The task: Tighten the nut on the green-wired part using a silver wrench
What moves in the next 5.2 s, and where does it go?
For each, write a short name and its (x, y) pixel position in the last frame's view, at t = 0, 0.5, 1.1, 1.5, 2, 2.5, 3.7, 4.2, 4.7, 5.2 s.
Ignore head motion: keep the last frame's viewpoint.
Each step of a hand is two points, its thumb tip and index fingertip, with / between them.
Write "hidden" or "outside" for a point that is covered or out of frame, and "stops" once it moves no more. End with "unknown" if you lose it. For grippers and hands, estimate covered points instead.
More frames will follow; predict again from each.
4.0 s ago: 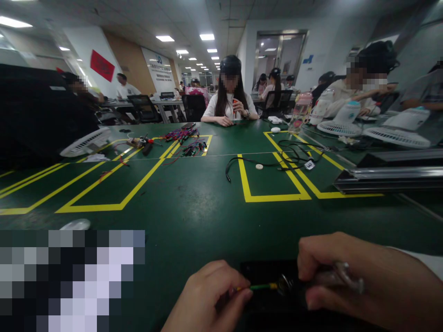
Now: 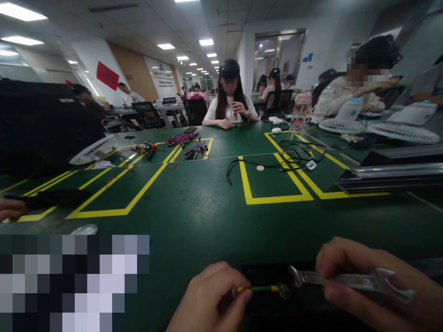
silver open-end wrench: (346, 280) (337, 292) (335, 296) (332, 302) (343, 314) (346, 292) (332, 302) (322, 294) (334, 280) (338, 297)
right hand: (277, 279)/(295, 269) (317, 291)/(326, 296) (316, 293)/(323, 301) (322, 301)/(325, 311) (320, 309)/(314, 315) (323, 299)/(336, 302) (292, 288)/(306, 290) (315, 296)/(318, 302) (317, 292)/(328, 291) (316, 300)/(329, 305)

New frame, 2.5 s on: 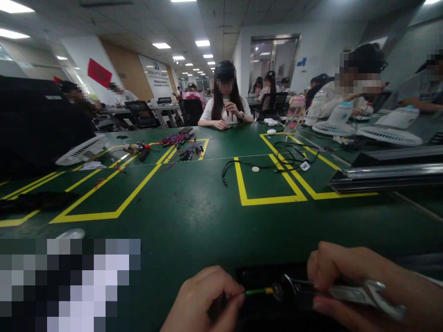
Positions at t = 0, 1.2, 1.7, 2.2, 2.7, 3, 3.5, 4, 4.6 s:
silver open-end wrench: (337, 291) (323, 302) (314, 294) (326, 280) (329, 297) (327, 298) (321, 298) (317, 290) (330, 290)
right hand: (315, 299)/(327, 302) (285, 289)/(298, 291) (308, 297)/(310, 303) (309, 292)/(320, 291) (308, 300)/(321, 305) (307, 300)/(319, 306) (309, 299)/(314, 306) (314, 298)/(312, 302) (310, 297)/(327, 300)

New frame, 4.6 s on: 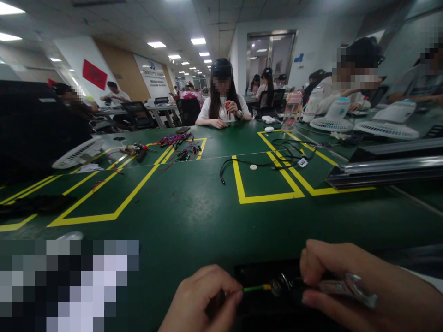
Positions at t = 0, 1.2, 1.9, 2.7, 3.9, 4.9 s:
silver open-end wrench: (325, 286) (331, 310) (327, 282) (316, 289) (326, 283) (316, 289)
right hand: (306, 293)/(323, 296) (308, 299)/(306, 313) (303, 283)/(313, 287) (304, 293)/(310, 300) (305, 289)/(319, 294) (306, 294)/(310, 297)

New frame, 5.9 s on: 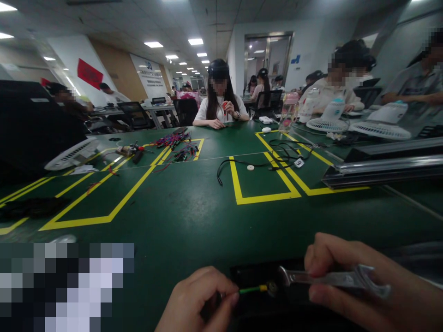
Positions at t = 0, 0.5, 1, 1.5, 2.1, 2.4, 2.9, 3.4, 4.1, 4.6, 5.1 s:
silver open-end wrench: (330, 279) (317, 289) (310, 290) (310, 294) (322, 284) (317, 290) (308, 292) (307, 301) (319, 285) (313, 290) hidden
right hand: (303, 286)/(317, 287) (296, 294)/(306, 298) (299, 296)/(302, 302) (298, 298)/(295, 306) (300, 290)/(315, 292) (295, 293)/(307, 298) (277, 292)/(289, 295) (293, 303)/(296, 305) (297, 289)/(305, 295) (293, 297)/(303, 304) unknown

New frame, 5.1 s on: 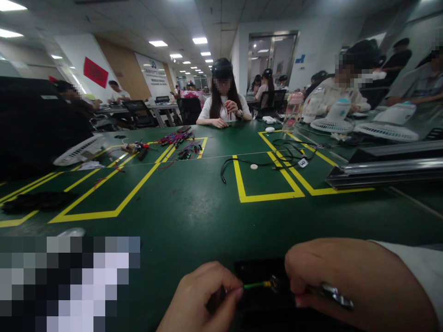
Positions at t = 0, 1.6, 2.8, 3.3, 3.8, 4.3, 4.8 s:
silver open-end wrench: hidden hidden (318, 283) (313, 289) (310, 283) (318, 268) (319, 286)

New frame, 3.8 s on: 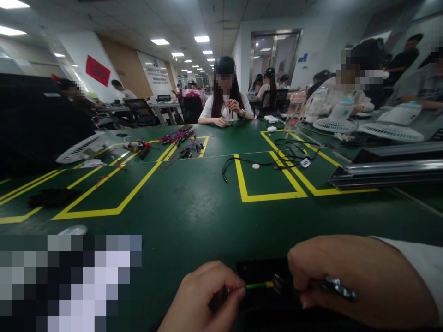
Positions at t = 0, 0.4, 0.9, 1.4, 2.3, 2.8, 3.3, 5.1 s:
silver open-end wrench: (316, 284) (324, 269) (325, 287) (320, 292) (326, 259) (325, 273) (325, 288) hidden
right hand: (311, 290)/(309, 294) (308, 283)/(316, 280) (303, 291)/(314, 298) (307, 299)/(312, 301) (310, 260)/(314, 270) unknown

